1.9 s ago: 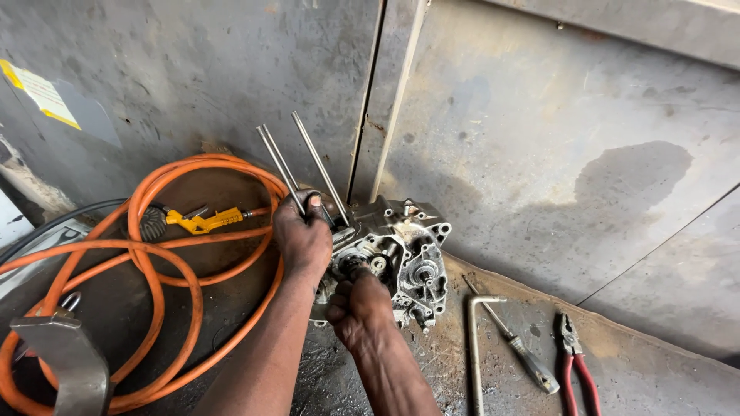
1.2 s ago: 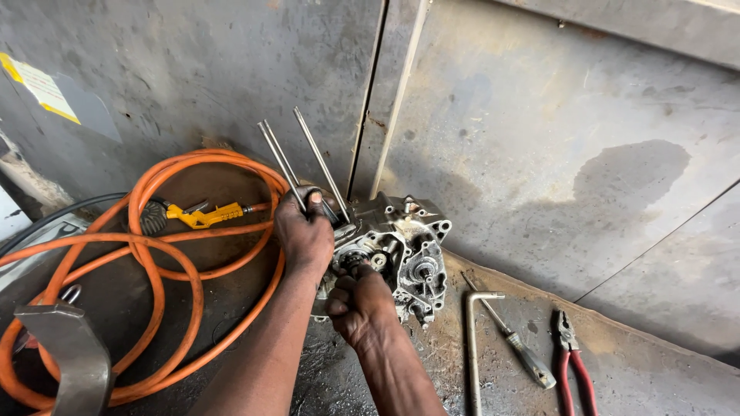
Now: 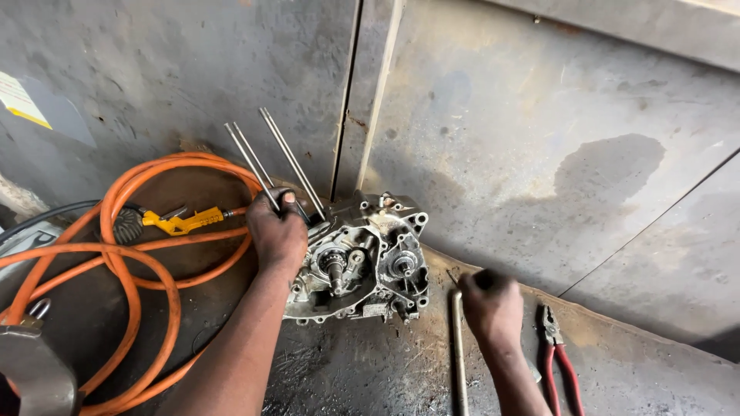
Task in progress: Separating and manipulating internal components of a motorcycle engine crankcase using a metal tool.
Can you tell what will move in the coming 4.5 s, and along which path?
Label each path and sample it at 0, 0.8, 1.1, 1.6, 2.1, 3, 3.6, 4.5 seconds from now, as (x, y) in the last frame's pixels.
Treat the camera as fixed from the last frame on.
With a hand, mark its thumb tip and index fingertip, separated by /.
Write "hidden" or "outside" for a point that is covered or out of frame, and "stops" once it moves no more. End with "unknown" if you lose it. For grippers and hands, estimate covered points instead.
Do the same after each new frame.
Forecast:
motorcycle engine crankcase with long studs: (356, 260) (362, 264) (369, 265) (341, 248) (315, 252) (302, 254) (301, 263) (318, 264)
L-shaped metal socket wrench: (459, 344) (505, 330) (579, 302) (520, 263) (366, 244) (319, 234) (300, 237) (352, 282)
left hand: (296, 216)/(289, 194) (303, 228)/(281, 209) (306, 236)/(292, 213) (253, 241)/(237, 225) (223, 245)/(219, 233) (244, 269)/(210, 249) (285, 274)/(287, 250) (294, 289)/(305, 253)
right hand: (464, 277)/(459, 295) (508, 273)/(498, 324) (650, 238)/(587, 288) (593, 217)/(515, 272) (377, 202)/(355, 257) (300, 178)/(294, 248) (228, 210)/(253, 256) (341, 119)/(326, 192)

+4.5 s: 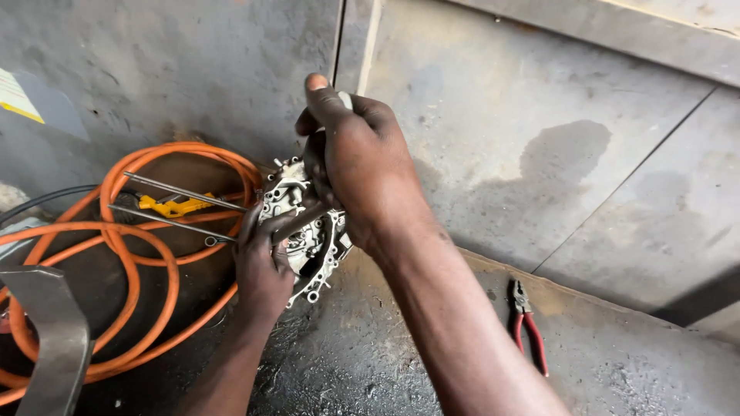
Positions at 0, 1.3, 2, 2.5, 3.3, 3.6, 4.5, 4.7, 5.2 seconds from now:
motorcycle engine crankcase with long studs: (303, 231) (294, 230) (289, 234) (288, 231) (295, 225) stops
L-shaped metal socket wrench: (321, 191) (293, 203) (233, 203) (284, 217) (298, 195) (288, 205) (284, 190) (283, 184) (303, 182)
left hand: (282, 254)/(291, 220) (268, 246)/(287, 233) (266, 250)/(285, 233) (280, 255)/(282, 238) (277, 251)/(283, 236) (278, 251)/(284, 234) (274, 265)/(278, 244) (281, 253)/(280, 244) (286, 264)/(282, 227)
right hand: (313, 74)/(303, 131) (431, 170)/(356, 149) (311, 162)/(262, 158) (289, 154)/(290, 170) (386, 156)/(348, 106) (296, 136)/(310, 169) (426, 149)/(330, 135) (407, 147)/(358, 114) (382, 124)/(343, 95)

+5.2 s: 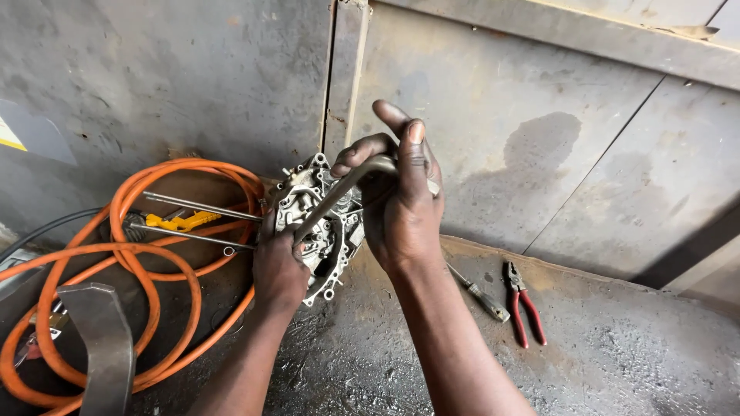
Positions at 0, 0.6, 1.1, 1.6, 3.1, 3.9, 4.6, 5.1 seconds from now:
L-shaped metal socket wrench: (349, 181) (378, 222) (406, 227) (399, 224) (385, 221) (369, 211) (353, 183) (412, 218)
left hand: (311, 262)/(303, 229) (307, 255)/(315, 234) (327, 268)/(327, 229) (345, 259)/(345, 250) (340, 254)/(339, 248) (333, 265)/(338, 242) (334, 265)/(338, 234) (351, 258)/(346, 243)
right hand: (416, 129)/(376, 107) (375, 121)/(366, 146) (420, 130)/(405, 155) (404, 129)/(393, 156) (428, 122)/(405, 144) (453, 168)/(424, 226) (347, 146)/(359, 200) (341, 193)/(345, 184)

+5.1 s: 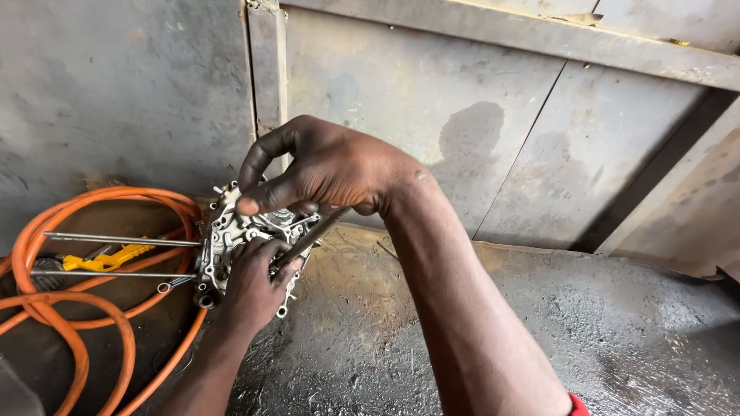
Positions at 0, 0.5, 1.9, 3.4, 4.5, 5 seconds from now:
L-shaped metal socket wrench: (324, 225) (324, 230) (289, 221) (290, 192) (251, 182) (257, 178)
left hand: (295, 269)/(289, 254) (297, 269)/(292, 250) (297, 267)/(282, 257) (263, 262)/(213, 220) (272, 247)/(238, 212) (273, 249)/(243, 216)
right hand: (239, 210)/(247, 199) (282, 223)/(248, 201) (248, 213)/(272, 245) (276, 120)/(311, 163) (204, 102)/(248, 143) (222, 93)/(264, 133)

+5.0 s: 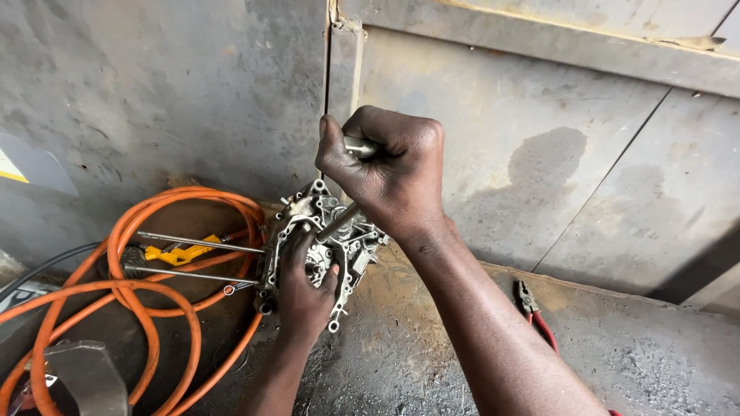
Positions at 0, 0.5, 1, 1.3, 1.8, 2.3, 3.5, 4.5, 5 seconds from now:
motorcycle engine crankcase with long studs: (318, 252) (316, 251) (318, 253) (313, 258) (308, 257) (312, 255) (315, 256) (301, 259) (311, 261)
L-shaped metal socket wrench: (350, 211) (350, 211) (383, 214) (387, 209) (370, 200) (393, 208) (400, 213) (368, 214) (401, 240)
left hand: (336, 267)/(310, 231) (340, 252)/(316, 230) (328, 249)/(327, 239) (327, 258)/(327, 247) (321, 254)/(321, 236) (329, 277)/(321, 243) (330, 256)/(320, 244) (310, 252)/(310, 238) (326, 262)/(309, 230)
right hand: (327, 126)/(363, 167) (323, 92)/(366, 146) (451, 127)/(436, 155) (482, 156)/(414, 190) (383, 176)/(387, 179) (416, 147)/(400, 181) (449, 172)/(439, 194) (362, 221)/(386, 204) (399, 174)/(395, 227)

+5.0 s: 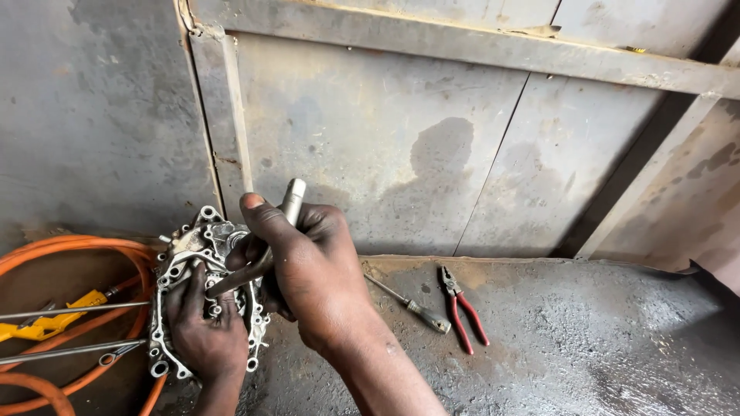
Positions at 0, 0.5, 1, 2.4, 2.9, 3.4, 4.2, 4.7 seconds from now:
motorcycle engine crankcase with long studs: (208, 296) (207, 295) (197, 296) (214, 291) (215, 286) stops
L-shaped metal socket wrench: (260, 266) (241, 240) (201, 275) (246, 252) (300, 249) (314, 236) (308, 233) (302, 230)
left hand: (228, 293)/(199, 262) (226, 286)/(211, 287) (216, 294)/(218, 292) (239, 300)/(239, 286) (269, 306)/(264, 271) (272, 279)/(270, 265) (267, 276)/(256, 240) (275, 279)/(272, 255)
right hand: (247, 192)/(249, 252) (278, 227)/(260, 215) (201, 296)/(199, 270) (260, 213)/(228, 201) (327, 190)/(310, 179) (334, 191)/(317, 179) (334, 192)/(313, 182) (260, 215)/(331, 176)

